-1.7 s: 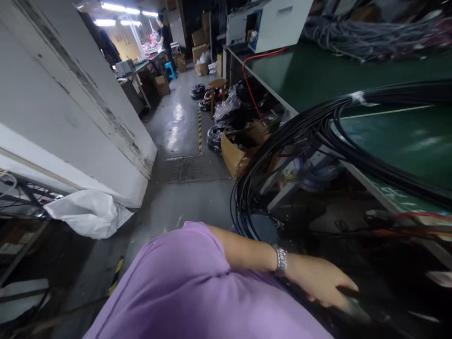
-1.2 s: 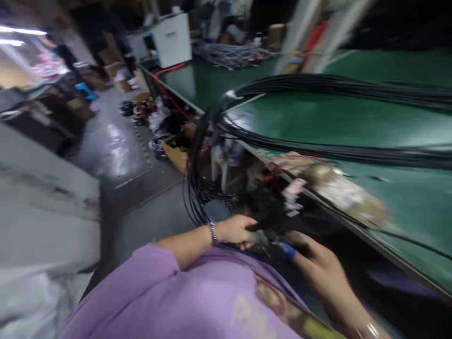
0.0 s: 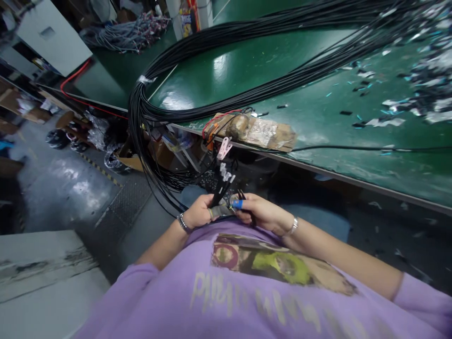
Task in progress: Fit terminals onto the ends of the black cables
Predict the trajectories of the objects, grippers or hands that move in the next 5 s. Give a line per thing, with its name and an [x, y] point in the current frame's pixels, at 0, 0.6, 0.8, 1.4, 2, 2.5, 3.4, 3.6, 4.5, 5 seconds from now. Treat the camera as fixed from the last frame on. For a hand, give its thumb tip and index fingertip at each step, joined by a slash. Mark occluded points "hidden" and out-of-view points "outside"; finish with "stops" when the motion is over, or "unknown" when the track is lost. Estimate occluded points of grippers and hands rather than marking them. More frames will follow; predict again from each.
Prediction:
bunch of black cables: [220, 192] [205, 192] [204, 191] [206, 200] [204, 201] [203, 203] [194, 189] stops
left hand: [234, 219]/[221, 217] [217, 208]/[213, 215] [218, 207]/[215, 214] [224, 214]/[217, 215] [223, 214]/[215, 215] [220, 216]/[217, 215] [211, 202]/[208, 206] [211, 202]/[209, 207] stops
right hand: [228, 205]/[238, 211] [231, 202]/[230, 205] [228, 209]/[223, 212] [227, 218]/[228, 224] [226, 217]/[229, 226] [223, 217]/[229, 226] [218, 208]/[210, 209] [217, 207]/[212, 211] [216, 210]/[217, 216] [217, 215]/[218, 218]

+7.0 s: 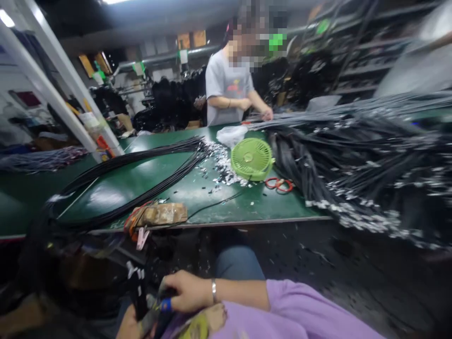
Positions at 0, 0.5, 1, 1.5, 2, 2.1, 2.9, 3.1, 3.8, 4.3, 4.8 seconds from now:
bunch of black cables: [139, 298] [161, 298] [163, 290] [151, 290] [151, 292] [161, 294] [138, 294] [145, 290] [146, 286] [151, 287] [146, 287]
left hand: [162, 300]/[154, 314] [183, 321]/[175, 325] [179, 307]/[176, 325] [172, 305]/[172, 327] [173, 311]/[167, 335] [182, 327]/outside [162, 304]/[162, 317] [168, 300]/[165, 318] [167, 292]/[163, 315] [172, 299]/[168, 320] [168, 297]/[163, 321]
right hand: [166, 308]/[164, 299] [178, 315]/[186, 317] [192, 279]/[199, 283] [165, 298]/[181, 296] [192, 308]/[183, 316] [196, 320]/[194, 327] [170, 295]/[176, 295] [167, 290]/[177, 293] [169, 293]/[178, 290] [169, 284]/[178, 285] [170, 290]/[178, 294]

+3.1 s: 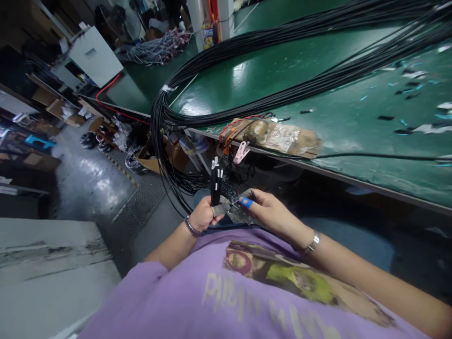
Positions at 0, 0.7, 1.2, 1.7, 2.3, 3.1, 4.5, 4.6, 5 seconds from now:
right hand: [236, 200]/[241, 206] [235, 202]/[241, 204] [237, 196]/[242, 201] [237, 201]/[240, 206] [238, 202]/[240, 197] [243, 212]/[232, 211] [240, 197]/[238, 193] stops

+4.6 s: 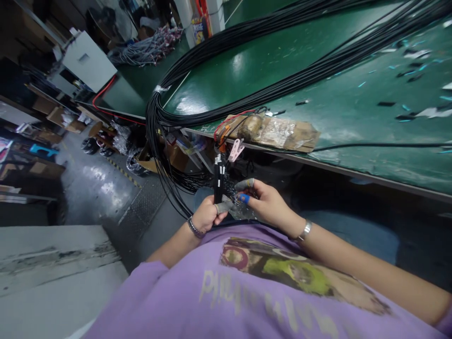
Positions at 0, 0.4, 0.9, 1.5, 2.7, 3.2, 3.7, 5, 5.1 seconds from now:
right hand: [238, 195]/[236, 191] [237, 192]/[236, 190] [236, 196]/[236, 193] [236, 195]/[236, 192] [236, 193]/[239, 189] [241, 192]/[237, 187] [245, 208]/[234, 212] [235, 198]/[232, 196] [234, 199]/[232, 195]

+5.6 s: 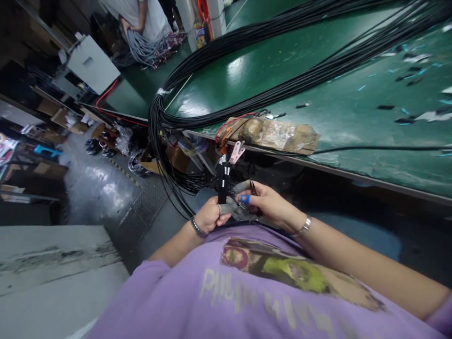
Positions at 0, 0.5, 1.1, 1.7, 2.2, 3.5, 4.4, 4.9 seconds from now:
bunch of black cables: [223, 186] [225, 194] [222, 189] [231, 196] [228, 198] [226, 189] [244, 211] [219, 191]
left hand: [241, 205]/[229, 210] [246, 209]/[234, 206] [242, 204]/[228, 213] [237, 215]/[234, 211] [242, 224]/[231, 221] [238, 217]/[228, 216] [236, 219]/[231, 219] [231, 213]/[221, 216]
right hand: [236, 199]/[238, 193] [240, 200]/[244, 197] [242, 204]/[241, 201] [244, 205]/[245, 201] [244, 196]/[249, 193] [237, 219]/[247, 214] [239, 206]/[250, 213] [250, 214]/[232, 216]

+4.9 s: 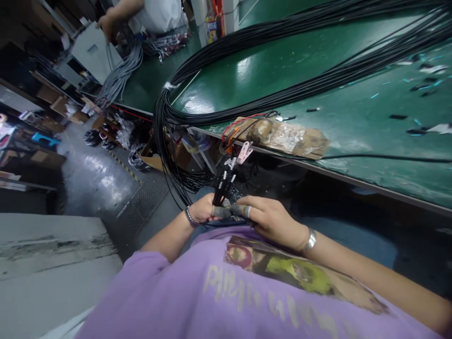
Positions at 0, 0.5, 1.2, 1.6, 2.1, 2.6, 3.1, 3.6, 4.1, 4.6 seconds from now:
bunch of black cables: [222, 190] [231, 189] [214, 147] [219, 144] [224, 147] [222, 152] [219, 175] [215, 181] [224, 173] [217, 174]
left hand: [234, 213]/[223, 215] [240, 214]/[225, 213] [227, 166]/[221, 174] [232, 162]/[225, 169] [235, 167]/[227, 172] [235, 173]/[226, 179] [229, 196]/[219, 200] [222, 193]/[220, 207] [233, 191]/[229, 199] [230, 184]/[224, 190]
right hand: [252, 215]/[234, 216] [239, 208]/[246, 211] [248, 151]/[249, 167] [248, 147]/[243, 164] [246, 148]/[240, 161] [256, 150]/[244, 166] [233, 175]/[237, 180] [222, 180]/[230, 182] [226, 186]/[232, 186] [233, 188]/[234, 191]

